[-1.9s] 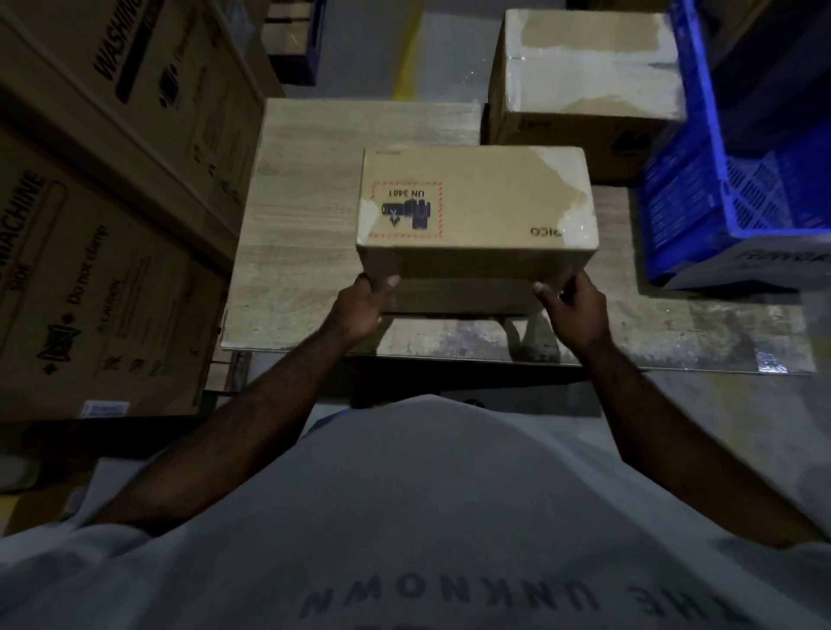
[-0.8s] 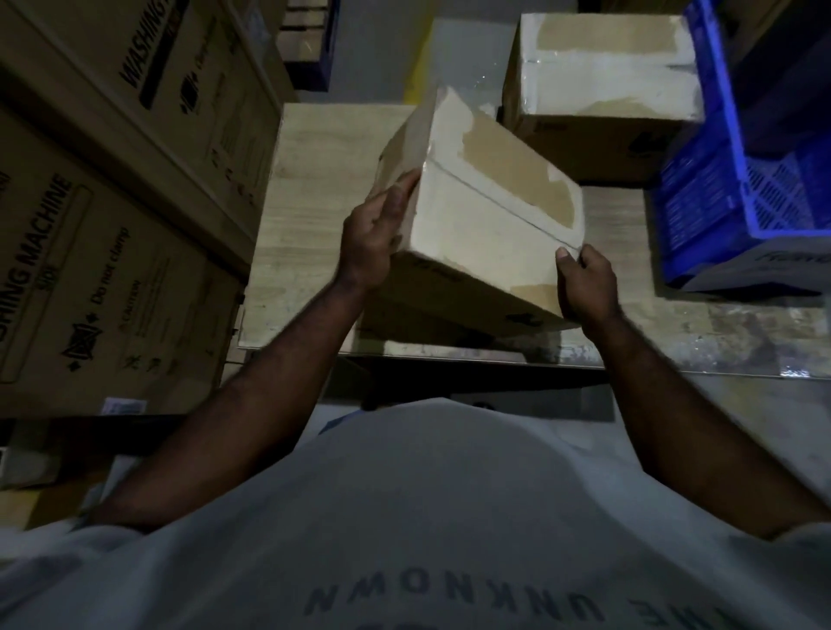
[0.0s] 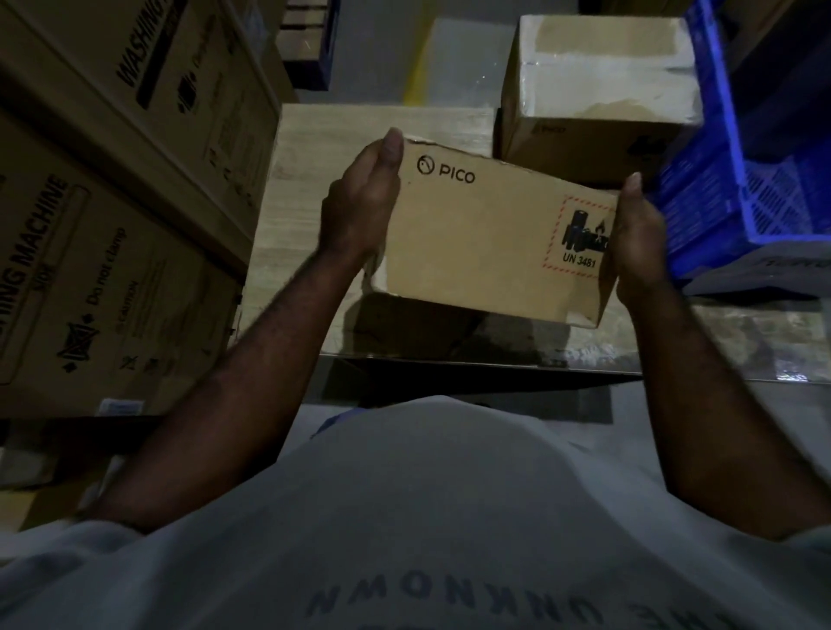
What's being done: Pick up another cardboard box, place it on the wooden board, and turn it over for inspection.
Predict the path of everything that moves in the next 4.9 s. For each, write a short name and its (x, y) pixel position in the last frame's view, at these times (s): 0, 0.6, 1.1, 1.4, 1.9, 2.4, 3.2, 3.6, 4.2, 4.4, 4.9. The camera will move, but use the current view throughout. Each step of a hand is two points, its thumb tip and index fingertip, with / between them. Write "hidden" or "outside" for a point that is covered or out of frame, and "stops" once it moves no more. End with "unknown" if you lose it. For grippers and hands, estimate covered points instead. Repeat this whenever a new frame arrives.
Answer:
PICO cardboard box: (496, 234) (474, 204) (540, 219) (540, 222) (538, 222) (461, 183) (491, 242) (493, 240) (449, 233) (447, 237) (455, 222)
left hand: (393, 124)/(414, 161) (541, 224)/(545, 165) (492, 251)/(458, 169) (486, 253)/(456, 171) (486, 251)/(453, 179) (492, 204)/(468, 110) (436, 282)/(410, 206) (432, 277)/(383, 195) (505, 296)/(544, 244) (474, 280)/(490, 213) (421, 246)/(350, 162)
right hand: (629, 178)/(593, 212) (587, 194)/(544, 208) (616, 190)/(640, 145) (615, 189)/(631, 154) (610, 210)/(630, 182) (572, 209)/(580, 196) (532, 241)/(564, 193) (504, 290)/(548, 207) (492, 311)/(524, 236) (499, 300)/(564, 190) (454, 252)/(461, 168)

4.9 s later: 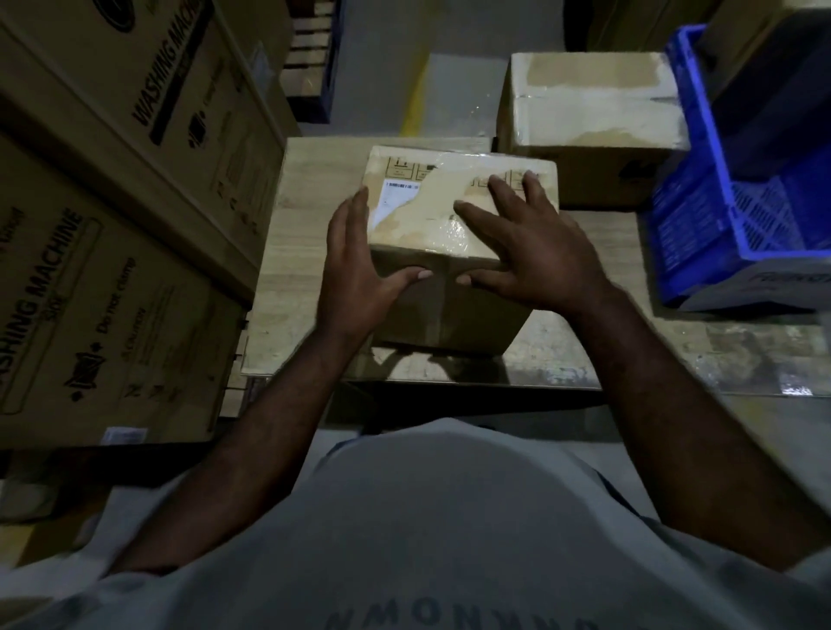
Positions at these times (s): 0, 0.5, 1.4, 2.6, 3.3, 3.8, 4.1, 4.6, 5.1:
PICO cardboard box: (458, 247) (454, 216) (458, 239) (471, 271) stops
left hand: (426, 270)/(357, 193) (411, 280)/(368, 281) (373, 206)/(368, 233) (426, 303)/(406, 266) (426, 305)/(407, 269) (429, 266)/(405, 229) (446, 258)/(409, 217) (440, 245)/(410, 208) (448, 242)/(408, 197)
right hand: (459, 276)/(463, 196) (466, 197)/(474, 133) (539, 239)/(548, 219) (502, 308)/(532, 269) (503, 308)/(531, 272) (502, 266)/(531, 229) (502, 253)/(532, 217) (502, 245)/(530, 209) (501, 235)/(532, 200)

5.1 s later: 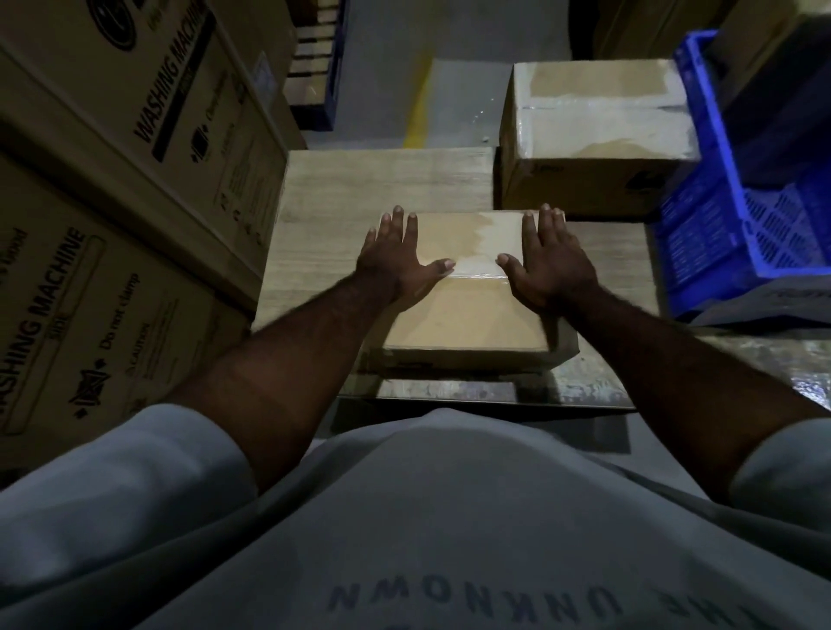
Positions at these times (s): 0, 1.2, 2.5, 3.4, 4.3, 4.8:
left hand: (449, 260)/(408, 214) (427, 360)/(401, 295) (398, 225)/(371, 211) (470, 335)/(424, 252) (461, 288)/(423, 218) (402, 271)/(376, 249)
right hand: (504, 252)/(535, 215) (529, 322)/(551, 287) (559, 240)/(561, 217) (476, 314)/(518, 261) (497, 267)/(536, 221) (568, 265)/(578, 242)

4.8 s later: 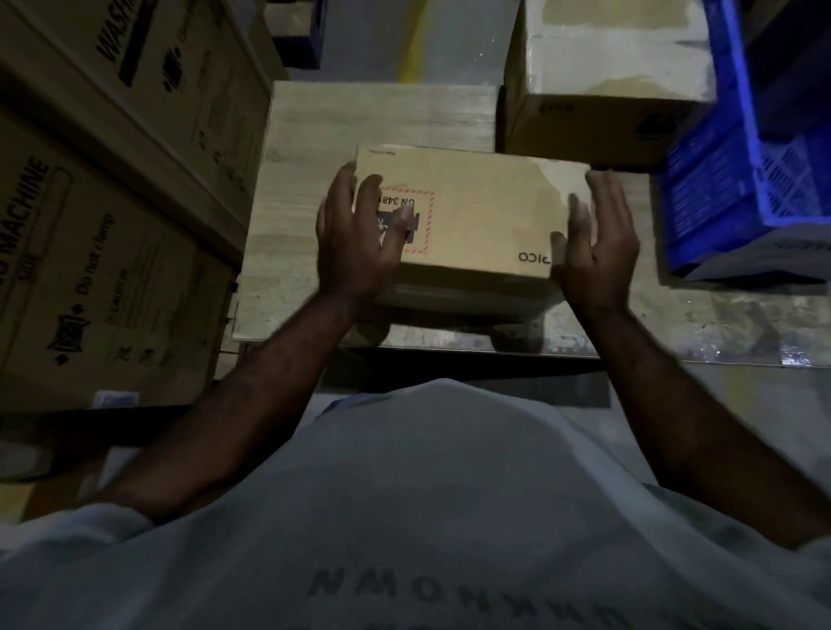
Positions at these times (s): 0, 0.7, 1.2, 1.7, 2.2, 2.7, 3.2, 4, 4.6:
PICO cardboard box: (467, 231) (466, 223) (461, 234) (456, 231) (456, 229) (453, 229) (455, 226) (454, 228) (456, 219)
left hand: (404, 206)/(375, 183) (380, 230)/(362, 231) (377, 210)/(354, 188) (420, 256)/(396, 218) (433, 266)/(395, 220) (426, 205)/(393, 171) (420, 200)/(391, 154) (445, 304)/(407, 226) (418, 246)/(358, 183)
right hand: (580, 203)/(590, 180) (562, 249)/(567, 246) (543, 217)/(557, 185) (492, 258)/(514, 222) (490, 259)/(513, 226) (489, 206)/(528, 169) (490, 190)/(525, 151) (495, 245)/(523, 206) (524, 208)/(542, 202)

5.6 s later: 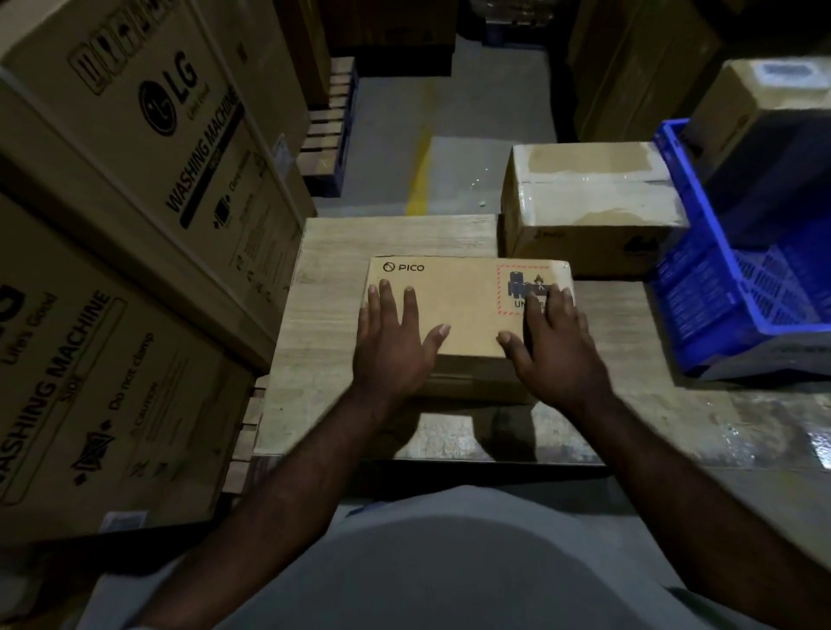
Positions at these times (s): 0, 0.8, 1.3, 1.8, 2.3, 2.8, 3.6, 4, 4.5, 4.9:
PICO cardboard box: (467, 325) (468, 317) (469, 317) (465, 318) (464, 321) (444, 279) (510, 302) (511, 305) stops
left hand: (442, 323)/(404, 285) (458, 319)/(404, 273) (445, 287)/(408, 251) (446, 288)/(408, 250) (397, 288)/(376, 297) (489, 284)/(461, 220) (473, 303)/(451, 282) (501, 338)/(458, 279) (507, 342)/(458, 280) (515, 262)/(474, 222)
right hand: (507, 334)/(534, 298) (495, 328)/(540, 293) (493, 290)/(544, 259) (493, 290)/(542, 258) (494, 300)/(530, 272) (537, 268)/(540, 254) (570, 298)/(590, 265) (522, 325)/(562, 280) (520, 331)/(561, 284) (536, 246)/(579, 214)

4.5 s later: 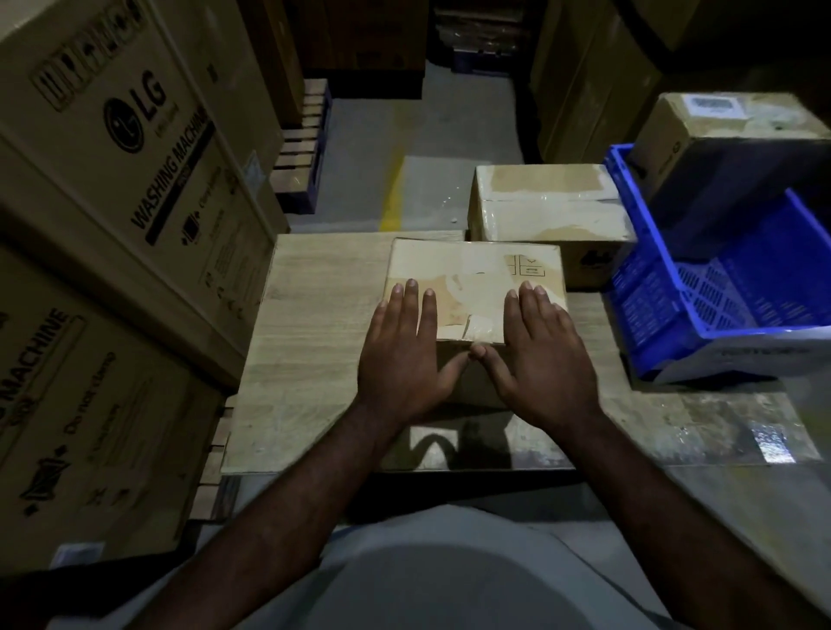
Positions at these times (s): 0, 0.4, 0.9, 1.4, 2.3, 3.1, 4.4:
PICO cardboard box: (475, 322) (477, 317) (476, 318) (472, 319) (469, 343) stops
left hand: (469, 350)/(422, 292) (474, 274)/(437, 237) (453, 272)/(423, 242) (417, 299)/(407, 290) (489, 405)/(512, 335) (459, 389)/(421, 321) (427, 322)/(394, 283)
right hand: (479, 339)/(518, 295) (493, 259)/(532, 230) (492, 271)/(530, 238) (519, 301)/(541, 274) (579, 333)/(561, 325) (501, 393)/(533, 347) (510, 323)/(542, 295)

